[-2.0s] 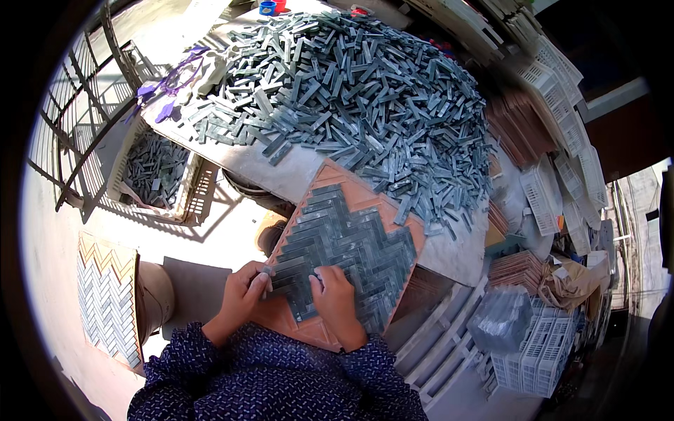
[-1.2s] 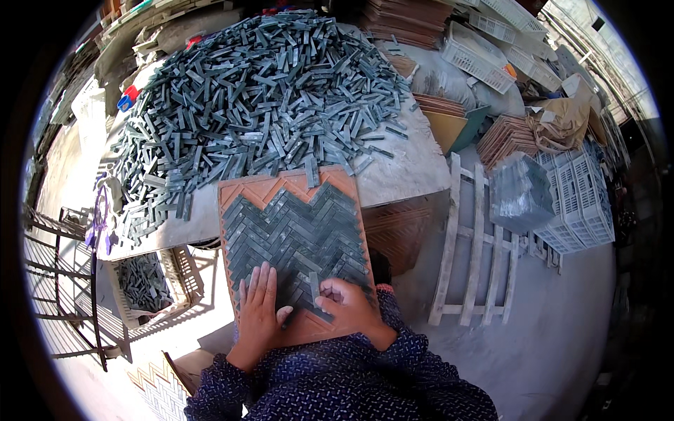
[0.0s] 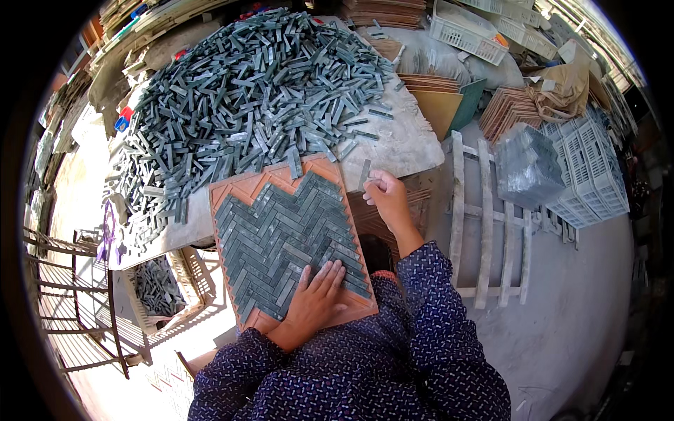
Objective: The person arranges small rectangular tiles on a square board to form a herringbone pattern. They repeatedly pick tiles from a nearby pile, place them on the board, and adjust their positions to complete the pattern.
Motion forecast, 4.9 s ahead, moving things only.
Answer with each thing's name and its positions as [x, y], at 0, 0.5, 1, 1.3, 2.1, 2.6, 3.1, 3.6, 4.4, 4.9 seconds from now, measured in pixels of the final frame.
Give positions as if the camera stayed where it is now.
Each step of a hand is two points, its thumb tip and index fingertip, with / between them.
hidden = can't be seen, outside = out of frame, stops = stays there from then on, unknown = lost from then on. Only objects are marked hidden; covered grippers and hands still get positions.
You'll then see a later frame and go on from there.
orange herringbone mould board: [290, 242] [289, 249] [290, 247] [296, 246] [290, 253] [299, 249] [311, 239] [308, 245] [299, 257] [284, 263]
left hand: [343, 309]/[342, 270] [320, 334]/[311, 297] [230, 303]/[212, 285] [245, 297]/[233, 282] [244, 294]/[222, 275] [277, 233]/[257, 203] [292, 219]/[269, 197] [212, 294]/[197, 284] [229, 340]/[237, 334] [228, 326]/[230, 314]
right hand: [363, 186]/[366, 179] [348, 282]/[347, 275] [363, 246]/[375, 222] [362, 263]/[368, 244] [355, 244]/[368, 213] [287, 247]/[287, 207] [304, 237]/[296, 202] [302, 227]/[301, 196] [404, 221]/[400, 222] [390, 217]/[393, 213]

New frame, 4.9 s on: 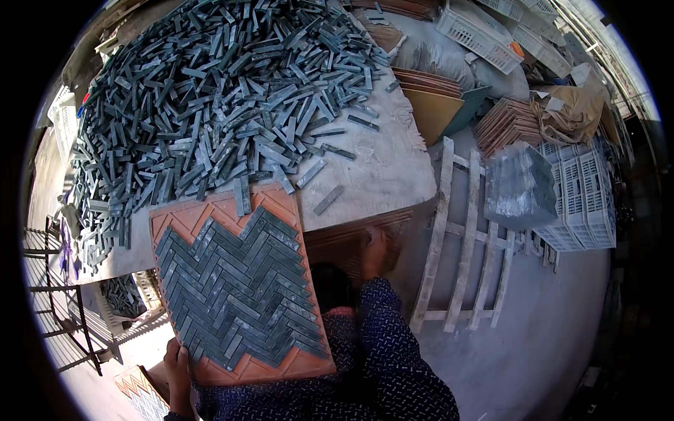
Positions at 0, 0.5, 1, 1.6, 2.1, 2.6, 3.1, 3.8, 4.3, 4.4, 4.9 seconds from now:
second orange herringbone mould board: hidden hidden [363, 245] [407, 273] [409, 334] [440, 320] [529, 274] [491, 220] [392, 220] [256, 358] [223, 335]
left hand: [182, 351]/[183, 337] [180, 344]/[183, 333] [188, 337]/[190, 327] [254, 201]/[237, 186] [283, 110]/[256, 85] [364, 183]/[363, 153] [369, 337]/[350, 288] [225, 327]/[207, 297] [125, 294]/[224, 306] [125, 283]/[187, 300] [169, 378]/[181, 336]
right hand: [363, 232]/[367, 229] [346, 251]/[345, 236] [361, 251]/[363, 251] [433, 281]/[440, 276] [435, 347]/[438, 352] [464, 352]/[468, 347] [544, 374]/[534, 360] [531, 373]/[533, 330] [488, 376]/[493, 341] [420, 409]/[425, 379] [352, 335]/[355, 293]

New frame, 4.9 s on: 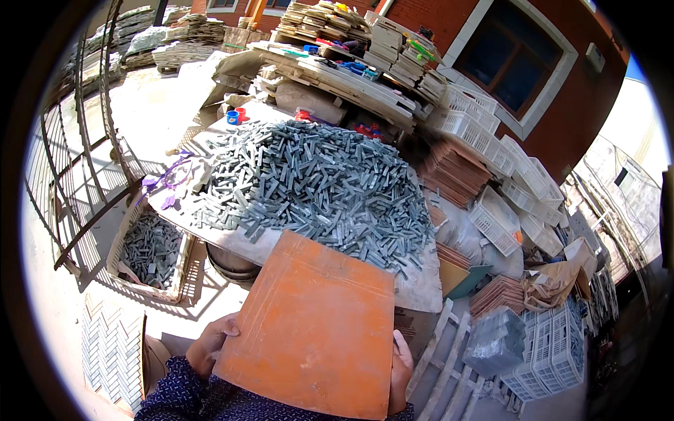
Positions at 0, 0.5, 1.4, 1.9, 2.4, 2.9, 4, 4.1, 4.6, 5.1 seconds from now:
left hand: [235, 333]/[260, 316] [242, 317]/[262, 306] [250, 313]/[249, 299] [259, 286]/[262, 273] [288, 254]/[292, 242] [289, 259]/[293, 242] [254, 293]/[261, 293] [257, 287]/[265, 290] [268, 283]/[272, 285] [273, 280]/[277, 283]
right hand: [394, 346]/[395, 331] [382, 341]/[379, 323] [362, 340]/[370, 332] [361, 311]/[372, 298] [352, 277]/[357, 273] [352, 281]/[362, 270] [355, 344]/[367, 331] [359, 336]/[373, 322] [342, 282]/[353, 270] [357, 312]/[348, 313]

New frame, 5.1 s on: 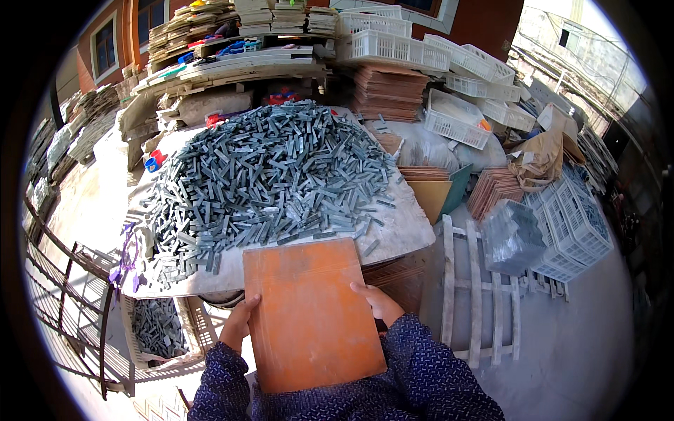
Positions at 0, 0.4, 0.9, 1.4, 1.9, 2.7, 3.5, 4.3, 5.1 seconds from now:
orange herringbone mould board: hidden hidden hidden [300, 242] [299, 308] [296, 311] [281, 182] stops
second orange herringbone mould board: [313, 315] [309, 315] [309, 318] [298, 236] hidden hidden [296, 307] stops
left hand: [258, 294]/[266, 293] [258, 298]/[264, 295] [261, 300]/[265, 294] [213, 274]/[218, 257] [242, 325]/[249, 312] [242, 355]/[234, 331] [227, 228]/[228, 220] [272, 260]/[256, 230] [296, 308]/[280, 274]
right hand: [352, 282]/[346, 286] [348, 293]/[341, 289] [345, 298]/[339, 292] [366, 252]/[359, 239] [347, 304]/[341, 294] [348, 341]/[363, 313] [329, 222]/[342, 213] [321, 247]/[330, 221] [303, 313]/[308, 276]

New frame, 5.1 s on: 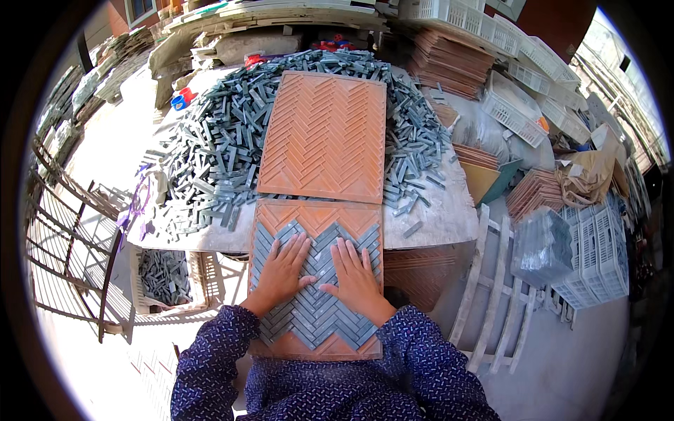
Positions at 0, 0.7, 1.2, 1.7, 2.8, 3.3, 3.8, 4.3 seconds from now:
small grey-green tile: [369, 233] [369, 233] [369, 233] hidden [385, 229] [387, 239] [384, 334] [373, 344]
right hand: [324, 286]/[338, 246] [353, 253]/[352, 245] [356, 251]/[354, 247] [339, 257]/[351, 227] [383, 232]/[387, 220] [387, 234]/[390, 231] [382, 333]/[383, 329] [369, 345]/[379, 334]

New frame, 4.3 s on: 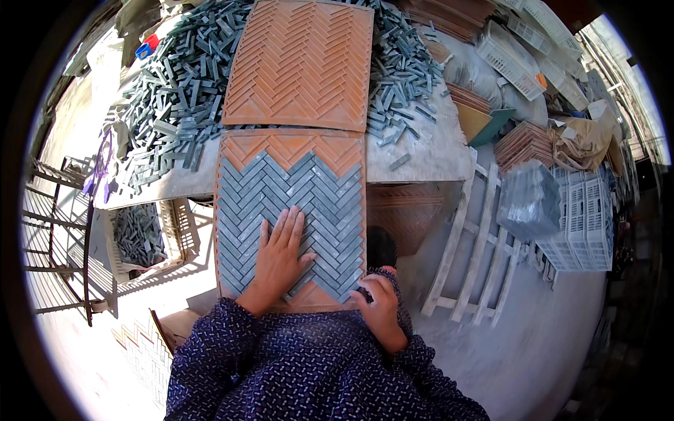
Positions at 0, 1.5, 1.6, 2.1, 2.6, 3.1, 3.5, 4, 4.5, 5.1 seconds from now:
small grey-green tile: hidden hidden hidden hidden hidden [280, 147] [287, 164] [259, 293] [252, 294] [255, 288]
left hand: [313, 257]/[300, 213] [240, 274]/[219, 244] [235, 285]/[217, 257] [234, 295]/[223, 272] [229, 293]/[218, 271] [228, 298]/[217, 277] [224, 296]/[215, 277] [238, 301]/[229, 284] [253, 306]/[249, 301] [246, 305]/[249, 297]
right hand: [352, 294]/[361, 281] [335, 258]/[335, 252] [329, 277]/[330, 271] [316, 290]/[319, 278] [295, 258]/[293, 243] [280, 149]/[282, 142] [292, 156]/[295, 155] [277, 282]/[277, 279] [270, 291]/[269, 283] [332, 261]/[334, 257]

